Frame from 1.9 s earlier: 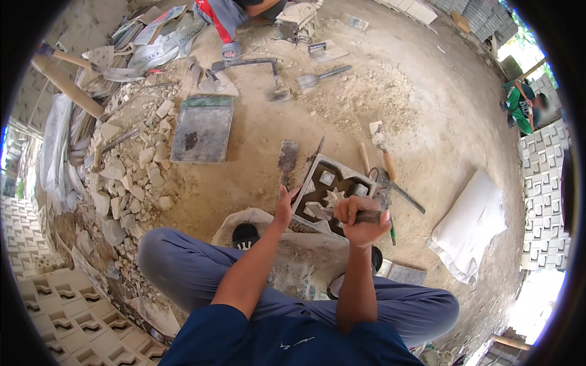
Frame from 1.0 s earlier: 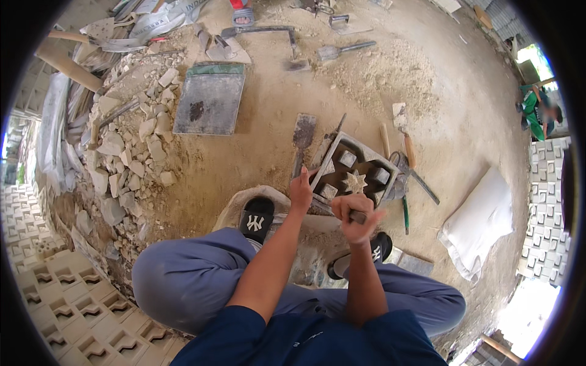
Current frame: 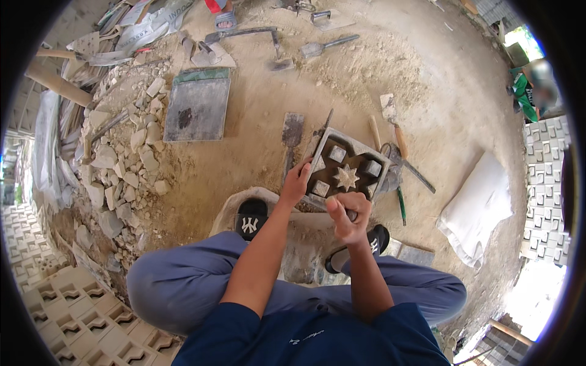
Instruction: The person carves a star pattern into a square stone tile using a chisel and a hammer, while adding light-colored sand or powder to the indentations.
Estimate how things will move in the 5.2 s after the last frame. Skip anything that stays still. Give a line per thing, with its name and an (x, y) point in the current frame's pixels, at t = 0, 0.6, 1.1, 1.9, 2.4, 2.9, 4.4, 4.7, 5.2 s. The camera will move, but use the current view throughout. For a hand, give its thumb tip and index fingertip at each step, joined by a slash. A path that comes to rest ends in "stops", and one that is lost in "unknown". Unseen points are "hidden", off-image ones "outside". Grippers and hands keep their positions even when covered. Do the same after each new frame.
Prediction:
metal chisel-like tool with dark handle: (348, 212) (339, 202) (328, 204) (342, 202) (341, 205) (341, 208) (332, 206) (335, 206) (338, 205)
right hand: (321, 191)/(336, 210) (325, 188)/(333, 206) (313, 187)/(319, 206) (332, 188)/(337, 207) (323, 190)/(331, 207) (325, 188)/(332, 206) (320, 186)/(323, 205) stops

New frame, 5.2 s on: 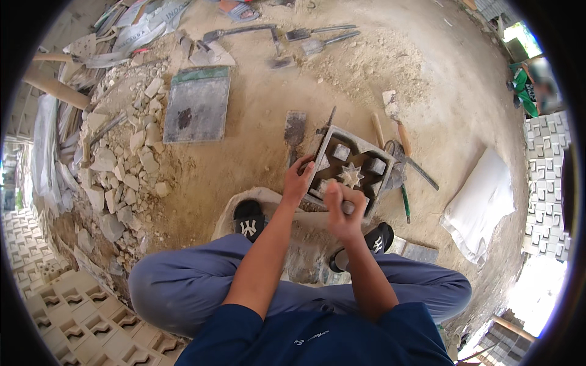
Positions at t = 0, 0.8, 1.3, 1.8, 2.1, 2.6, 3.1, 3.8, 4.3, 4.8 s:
metal chisel-like tool with dark handle: (346, 205) (348, 211) (365, 189) (349, 179) (340, 170) (340, 176) (348, 179) (349, 177) (333, 176) (339, 181)
right hand: (330, 184)/(333, 203) (329, 188)/(334, 205) (426, 193)/(391, 192) (382, 180)/(360, 175) (330, 165)/(324, 178) (326, 164)/(324, 179) (358, 162)/(349, 185) (330, 159)/(329, 175) (316, 162)/(322, 181) (336, 173)/(333, 188)

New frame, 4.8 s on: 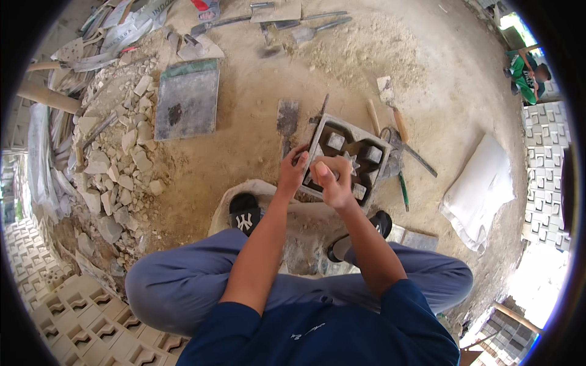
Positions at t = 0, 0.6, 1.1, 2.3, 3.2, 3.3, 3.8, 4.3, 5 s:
metal chisel-like tool with dark handle: (332, 175) (345, 185) (345, 187) (347, 169) (333, 168) (334, 170) (325, 183) (350, 181) (350, 200)
right hand: (328, 167)/(326, 182) (349, 170)/(339, 184) (331, 165)/(335, 185) (332, 153)/(333, 175) (310, 150)/(306, 162) (313, 151)/(310, 166) (312, 162)/(317, 181) (364, 167)/(354, 181) (387, 187)/(360, 212)

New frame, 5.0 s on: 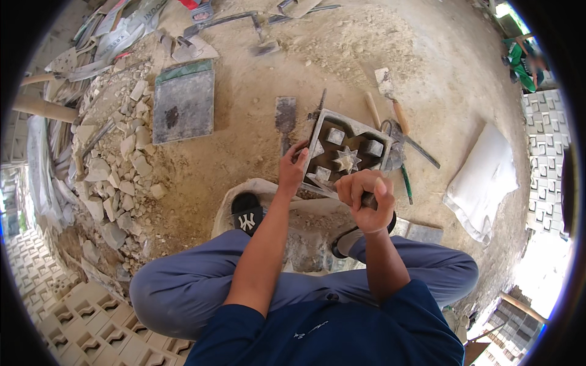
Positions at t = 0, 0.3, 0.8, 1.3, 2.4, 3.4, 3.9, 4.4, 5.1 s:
metal chisel-like tool with dark handle: (350, 194) (352, 186) (325, 192) (343, 194) (383, 195) (373, 187) (366, 189) (358, 187) (356, 186)
left hand: (307, 148)/(307, 142) (308, 148)/(308, 141) (307, 148)/(307, 140) (305, 148)/(306, 141) (307, 148)/(308, 141) (306, 149)/(308, 142) (312, 139)/(314, 131) stops
right hand: (387, 180)/(361, 206) (378, 172)/(359, 196) (336, 184)/(333, 201) (345, 187)/(341, 200) (440, 181)/(395, 207) (387, 165)/(367, 194) (393, 171)/(365, 196) (363, 180)/(356, 192) (357, 178)/(360, 196)

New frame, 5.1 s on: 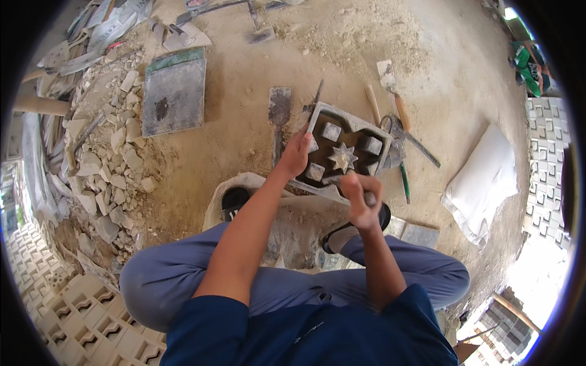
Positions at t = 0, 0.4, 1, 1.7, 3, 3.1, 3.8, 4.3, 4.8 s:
metal chisel-like tool with dark handle: (352, 188) (367, 188) (353, 188) (356, 189) (369, 186) (373, 187) (373, 190) (366, 191) (365, 195)
right hand: (353, 180)/(356, 198) (360, 171)/(358, 190) (345, 173)/(346, 188) (354, 175)/(350, 188) (391, 167)/(374, 185) (388, 166)/(374, 183) (377, 175)/(370, 198) (363, 175)/(361, 195) (364, 178)/(361, 197)

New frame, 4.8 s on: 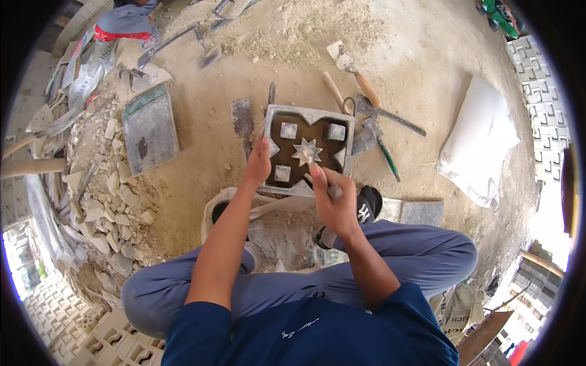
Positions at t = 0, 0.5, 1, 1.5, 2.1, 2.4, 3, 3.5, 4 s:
metal chisel-like tool with dark handle: (325, 187) (321, 186) (321, 200) (317, 205) (357, 203) (376, 203) (348, 200) stops
right hand: (318, 169)/(324, 189) (311, 176)/(316, 192) (308, 179)/(315, 196) (306, 175)/(306, 189) (372, 191)/(359, 208) (445, 227)/(398, 225) (371, 201)/(354, 216) (379, 203)/(358, 216) (366, 205)/(355, 220)

